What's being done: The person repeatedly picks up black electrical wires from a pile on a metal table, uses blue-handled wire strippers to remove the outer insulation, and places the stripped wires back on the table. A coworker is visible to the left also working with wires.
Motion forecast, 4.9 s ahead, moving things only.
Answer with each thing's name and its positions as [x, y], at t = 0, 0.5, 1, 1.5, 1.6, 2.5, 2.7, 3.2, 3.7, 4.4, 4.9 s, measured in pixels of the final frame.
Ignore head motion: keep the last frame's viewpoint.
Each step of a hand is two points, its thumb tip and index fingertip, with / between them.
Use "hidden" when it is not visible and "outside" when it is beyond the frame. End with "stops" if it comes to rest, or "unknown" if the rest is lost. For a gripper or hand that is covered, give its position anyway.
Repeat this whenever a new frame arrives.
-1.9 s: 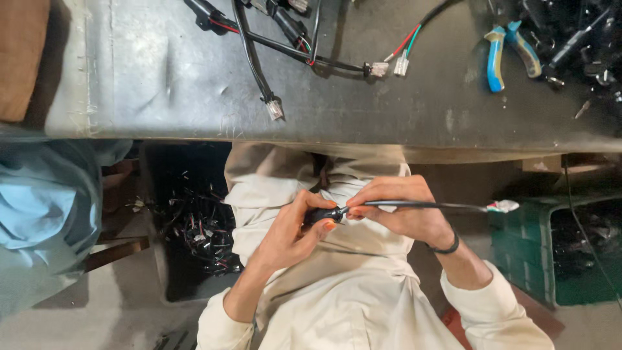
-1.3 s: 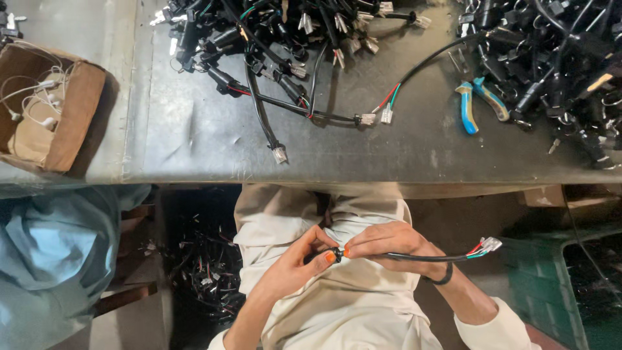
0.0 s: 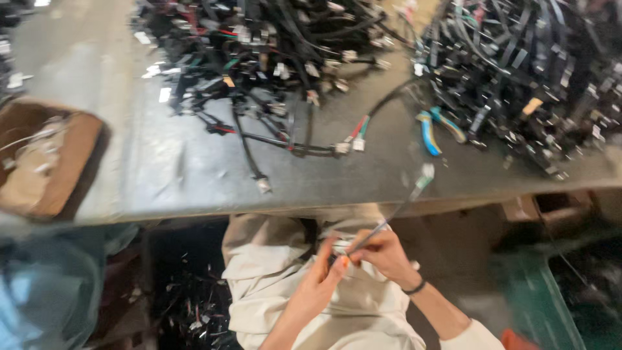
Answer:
blue-handled pliers: [431, 121] [434, 127] [351, 278] [357, 253] [355, 251] [352, 267] [362, 266] [357, 265] [382, 214] [421, 138] [421, 138]
black cable with ignition switch: [377, 230] [373, 217] [359, 209] [370, 217] [363, 211] [359, 212] [383, 231] [350, 206] hidden hidden hidden
pile of black cables: [530, 73] [530, 73] [530, 73] [530, 73] [530, 73] [530, 73] [530, 73] [530, 73] [530, 73] [530, 73] [580, 56]
left hand: [343, 266]/[339, 242] [337, 269]/[328, 245] [324, 252]/[319, 239] [331, 264]/[327, 250] [329, 261]/[322, 247] [331, 264]/[321, 248] [337, 285]/[332, 268] [332, 262]/[319, 247] [449, 132]/[443, 82] [292, 181]/[291, 174] [290, 177]/[289, 172]
right hand: [353, 257]/[350, 253] [419, 149]/[439, 147] [357, 298]/[356, 270] [349, 259]/[351, 241] [348, 261]/[348, 241] [344, 271]/[346, 256] [350, 268]/[353, 253] [352, 275]/[355, 261] [408, 178]/[435, 142] [421, 78]/[430, 58] unknown

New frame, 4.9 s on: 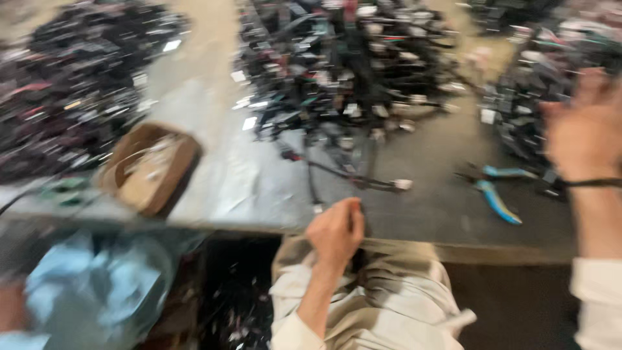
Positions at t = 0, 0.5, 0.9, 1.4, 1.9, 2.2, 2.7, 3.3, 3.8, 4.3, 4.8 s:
black cable with ignition switch: [310, 175] [310, 175] [310, 175] [310, 175] [310, 175] [310, 175] [302, 156] [250, 147] [315, 239] [343, 255] [337, 243]
pile of black cables: outside outside outside outside outside outside [553, 96] stops
left hand: [354, 208]/[354, 203] [349, 212]/[351, 207] [348, 209]/[349, 207] [352, 212]/[354, 207] [350, 212]/[353, 208] [352, 212]/[354, 205] [312, 159]/[291, 163] [247, 171]/[246, 160] [327, 267]/[331, 268] [337, 275]/[329, 254] [364, 285]/[376, 270]

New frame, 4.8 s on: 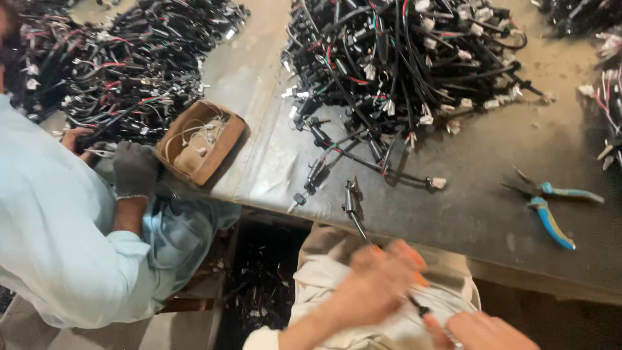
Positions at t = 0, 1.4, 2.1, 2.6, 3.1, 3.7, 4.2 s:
black cable with ignition switch: [367, 241] [477, 311] [498, 311] [445, 322] [441, 331] [518, 307] [483, 278]
left hand: [390, 288]/[405, 275] [409, 290]/[399, 274] [411, 329]/[418, 325] [412, 319]/[403, 299] [413, 323]/[408, 304] [424, 309]/[437, 302] [426, 314]/[427, 279]
right hand: [436, 317]/[462, 333] [426, 299]/[429, 277] [431, 315]/[435, 305] [424, 316]/[424, 305] [427, 329]/[421, 317] [440, 311]/[438, 304] [454, 287]/[454, 275]

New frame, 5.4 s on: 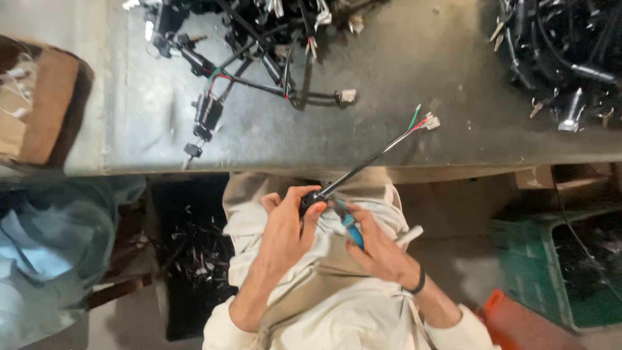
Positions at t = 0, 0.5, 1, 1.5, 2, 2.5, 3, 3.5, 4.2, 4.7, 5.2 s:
blue-handled pliers: [349, 223] [352, 208] [344, 219] [347, 217] [358, 216] [356, 227] [413, 138] [476, 41] stops
black cable with ignition switch: [362, 165] [367, 172] [348, 149] [355, 149] [384, 191] [354, 164] hidden hidden hidden hidden hidden
black cable with ignition switch: hidden hidden hidden hidden hidden hidden hidden [285, 10] [348, 94] [367, 178] [298, 185]
left hand: [318, 207]/[313, 191] [324, 218]/[317, 201] [317, 214]/[309, 194] [322, 217]/[310, 199] [335, 243]/[326, 224] [329, 227]/[318, 211] [460, 78]/[485, 8] [286, 19]/[281, 27] [362, 153]/[362, 145] [290, 194]/[297, 186] [315, 184]/[316, 188]
right hand: [355, 246]/[350, 216] [346, 213]/[348, 197] [339, 225]/[343, 210] [339, 223]/[343, 208] [345, 219]/[346, 202] [349, 233]/[351, 217] [435, 111]/[466, 78] [440, 105]/[454, 93] [412, 144]/[432, 128] [420, 172]/[414, 156] [338, 230]/[358, 231]

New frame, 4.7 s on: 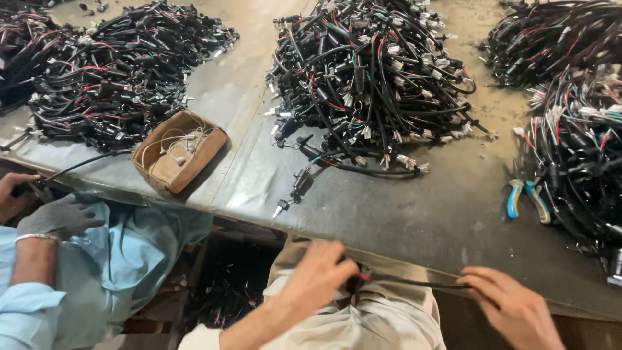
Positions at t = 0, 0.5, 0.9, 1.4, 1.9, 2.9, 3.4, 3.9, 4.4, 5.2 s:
blue-handled pliers: [523, 192] [523, 192] [523, 192] [523, 192] [523, 192] [523, 192] [523, 192] [523, 192] [523, 193] [477, 270]
black cable with ignition switch: [413, 283] [345, 273] [366, 281] [418, 290] [441, 312] [401, 328] [450, 265] [447, 295] [461, 247] [385, 223]
left hand: [341, 276]/[348, 271] [361, 277]/[362, 280] [348, 271]/[363, 263] [378, 276]/[366, 256] [384, 324]/[389, 320] [382, 328]/[380, 313] [382, 288]/[385, 284] [404, 301]/[414, 275] [386, 291]/[383, 261] [369, 264]/[359, 246]
right hand: [465, 293]/[461, 275] [374, 332]/[394, 339] [419, 314]/[429, 315] [467, 305]/[469, 298] [406, 313]/[401, 301] [399, 336]/[394, 322] [395, 296]/[394, 287] [414, 298]/[413, 291] [488, 221]/[507, 226] [468, 281]/[476, 273]

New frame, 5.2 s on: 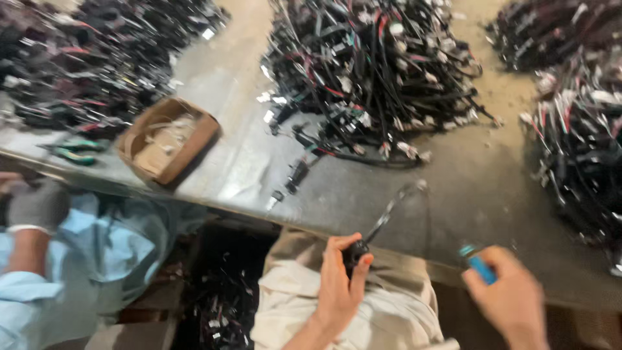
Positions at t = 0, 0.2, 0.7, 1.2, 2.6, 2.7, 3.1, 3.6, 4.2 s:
blue-handled pliers: [477, 262] [401, 313] [387, 300] [383, 304] [395, 309] [394, 311] [399, 303] [526, 191] [526, 191]
black cable with ignition switch: [385, 216] [400, 220] [397, 253] [385, 244] [412, 277] [409, 274] [391, 234] hidden hidden
left hand: [367, 259]/[357, 240] [372, 271]/[365, 253] [361, 310]/[357, 294] [359, 301]/[350, 279] [371, 333]/[366, 309] [370, 333]/[365, 310] [367, 287]/[359, 269] [403, 177]/[396, 133] [311, 174]/[307, 167]
right hand: [468, 274]/[477, 265] [404, 335]/[398, 309] [389, 310]/[390, 288] [376, 317]/[378, 298] [387, 317]/[389, 299] [388, 320]/[387, 305] [399, 318]/[400, 299] [486, 236]/[516, 218] [441, 254]/[458, 239]

